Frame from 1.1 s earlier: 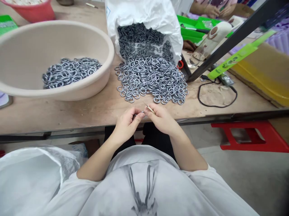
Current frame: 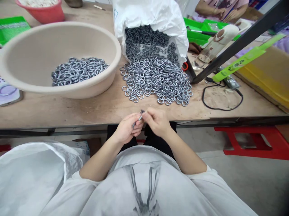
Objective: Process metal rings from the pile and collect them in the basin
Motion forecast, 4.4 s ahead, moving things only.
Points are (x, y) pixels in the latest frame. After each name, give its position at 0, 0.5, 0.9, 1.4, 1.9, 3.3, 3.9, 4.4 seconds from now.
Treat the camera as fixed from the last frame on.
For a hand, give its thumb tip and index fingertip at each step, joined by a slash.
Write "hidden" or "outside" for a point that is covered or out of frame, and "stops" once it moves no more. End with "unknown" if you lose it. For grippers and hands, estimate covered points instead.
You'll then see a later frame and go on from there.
small trimming knife with pale handle: (144, 112) (141, 92) (152, 105) (150, 114) (143, 118) (148, 114) (152, 110) (148, 114)
bunch of metal rings: (136, 122) (121, 118) (131, 115) (136, 121) (135, 122) (136, 113) (137, 115) (137, 117)
silver metal ring: hidden hidden (143, 109) (140, 114) (138, 114) hidden hidden hidden
left hand: (145, 116)/(138, 127) (125, 112)/(128, 111) (136, 112)/(137, 106) (141, 109)/(142, 116) (140, 110)/(137, 118) (136, 108)/(136, 115) (137, 110)/(138, 117) (137, 109)/(137, 118)
right hand: (144, 111)/(150, 120) (136, 94)/(138, 96) (143, 105)/(142, 110) (142, 115)/(136, 112) (138, 122)/(148, 127) (138, 115)/(144, 117) (141, 111)/(145, 116) (138, 119)/(140, 111)

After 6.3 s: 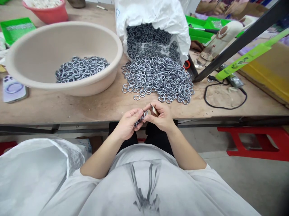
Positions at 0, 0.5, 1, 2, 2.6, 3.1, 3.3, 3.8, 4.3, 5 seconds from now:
small trimming knife with pale handle: (154, 110) (157, 108) (154, 106) (143, 97) (152, 103) (150, 101) (143, 112) (152, 94) (153, 99) (150, 112)
bunch of metal rings: (139, 121) (141, 119) (139, 118) (133, 117) (136, 117) (137, 119) (137, 118) (138, 121) (130, 116) (138, 122)
silver metal ring: (136, 98) (136, 98) (136, 98) (136, 98) (143, 109) (139, 109) (139, 108) hidden hidden hidden
silver metal ring: hidden hidden hidden hidden hidden hidden hidden hidden (146, 97) (140, 111)
left hand: (146, 110)/(143, 118) (145, 110)/(144, 118) (144, 108)/(140, 118) (135, 108)/(134, 116) (141, 103)/(138, 111) (142, 104)/(140, 114) (141, 103)/(138, 112) (143, 110)/(139, 120) (132, 105)/(133, 110) (143, 110)/(143, 115)
right hand: (143, 117)/(144, 111) (145, 111)/(144, 110) (152, 108)/(148, 115) (136, 100)/(140, 104) (141, 103)/(142, 107) (146, 103)/(143, 108) (140, 114)/(147, 120) (146, 94)/(149, 100) (144, 97)/(144, 100) (140, 111)/(139, 108)

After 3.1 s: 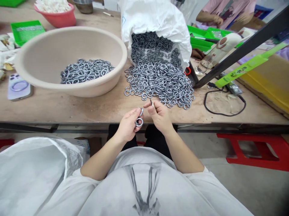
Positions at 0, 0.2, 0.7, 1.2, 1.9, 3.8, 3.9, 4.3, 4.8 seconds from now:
small trimming knife with pale handle: (152, 104) (144, 115) (154, 98) (155, 103) (152, 115) (164, 103) (165, 104) (169, 105) (160, 113)
bunch of metal rings: (139, 122) (138, 121) (139, 123) (131, 119) (140, 125) hidden hidden hidden hidden
silver metal ring: hidden hidden hidden (148, 100) (142, 114) hidden hidden hidden hidden
left hand: (144, 108)/(141, 116) (143, 107)/(140, 115) (145, 113)/(141, 123) (134, 108)/(135, 112) (145, 113)/(144, 118) (133, 90)/(133, 87) (130, 94)/(130, 89) (136, 97)/(137, 95) (156, 118)/(149, 118)
right hand: (148, 107)/(145, 111) (141, 117)/(148, 124) (147, 98)/(150, 103) (146, 101)/(145, 103) (142, 114)/(141, 111) (159, 101)/(157, 104) (161, 101)/(158, 103) (166, 101)/(162, 103) (154, 114)/(153, 117)

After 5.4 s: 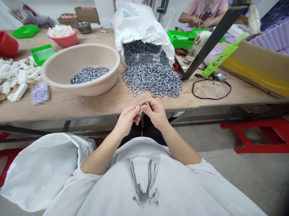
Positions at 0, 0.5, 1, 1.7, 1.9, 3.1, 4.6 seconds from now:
small trimming knife with pale handle: (148, 106) (143, 116) (150, 94) (142, 96) (143, 102) (145, 105) (138, 105)
second bunch of metal rings: (140, 110) (141, 112) (131, 107) (133, 102) (136, 106) (142, 104) (134, 103)
left hand: (143, 107)/(140, 114) (143, 110)/(139, 118) (131, 103)/(130, 112) (132, 96)/(136, 102) (138, 102)/(138, 108) (143, 101)/(141, 108) (135, 95)/(135, 106)
right hand: (143, 107)/(141, 107) (140, 120)/(146, 123) (144, 96)/(146, 100) (136, 94)/(137, 99) (136, 99)/(137, 103) (141, 107)/(143, 115) (135, 105)/(141, 111)

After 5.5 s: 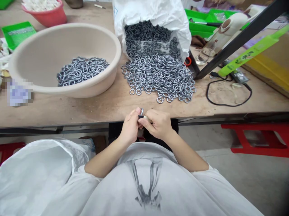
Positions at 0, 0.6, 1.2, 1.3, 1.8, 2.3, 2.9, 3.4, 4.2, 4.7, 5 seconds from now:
small trimming knife with pale handle: (143, 117) (142, 92) (149, 112) (147, 113) (142, 116) (143, 97) (143, 114) (140, 115) (147, 110) (147, 118) (151, 115)
second bunch of metal rings: (141, 113) (126, 112) (137, 114) (136, 115) (138, 114) (131, 115) (135, 116) (135, 119) (133, 119) (137, 122) (134, 119)
silver metal ring: hidden hidden (143, 98) (143, 98) (143, 98) (140, 104) (136, 111) (138, 113) hidden hidden hidden
silver metal ring: (132, 92) (132, 92) (132, 92) (132, 92) (132, 92) (132, 92) (132, 92) (132, 92) (134, 110) (140, 114) (136, 114)
left hand: (142, 107)/(140, 118) (127, 104)/(129, 106) (139, 105)/(138, 114) (138, 105)/(137, 115) (140, 108)/(137, 116) (134, 109)/(136, 109) (138, 107)/(136, 117) (141, 114)/(136, 124) (132, 104)/(137, 112) (140, 109)/(139, 118) (136, 108)/(136, 119)
right hand: (141, 118)/(148, 123) (141, 94)/(141, 94) (139, 115)/(142, 112) (138, 118)/(142, 116) (138, 119)/(148, 125) (143, 100)/(143, 96) (140, 115)/(145, 121) (140, 113)/(145, 121) (138, 111)/(138, 111) (135, 119)/(139, 116) (140, 118)/(147, 116)

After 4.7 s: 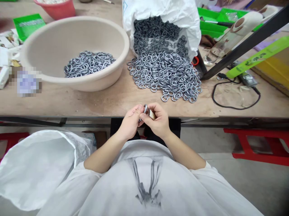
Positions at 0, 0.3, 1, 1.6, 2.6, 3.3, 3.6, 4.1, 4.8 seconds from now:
small trimming knife with pale handle: (151, 114) (155, 111) (143, 115) (153, 84) (153, 105) (146, 110) (153, 90) (153, 102) (154, 103)
second bunch of metal rings: (141, 118) (139, 114) (139, 115) (132, 112) (140, 109) (141, 114) (135, 115) (141, 111) (140, 111)
silver metal ring: hidden hidden hidden hidden (142, 105) (142, 111) hidden hidden hidden
silver metal ring: hidden hidden hidden hidden (154, 91) (154, 91) (150, 96) (145, 104) (143, 108)
left hand: (145, 104)/(143, 114) (142, 103)/(140, 115) (142, 105)/(140, 114) (137, 104)/(139, 102) (144, 104)/(143, 111) (145, 109)/(140, 119) (142, 106)/(141, 112) (143, 102)/(142, 111) (143, 103)/(141, 113)
right hand: (140, 114)/(143, 112) (144, 113)/(151, 112) (139, 118)/(144, 125) (152, 86)/(155, 85) (144, 107)/(145, 105) (144, 110)/(153, 118) (152, 93)/(154, 91) (146, 102)/(146, 107) (150, 103)/(149, 110)

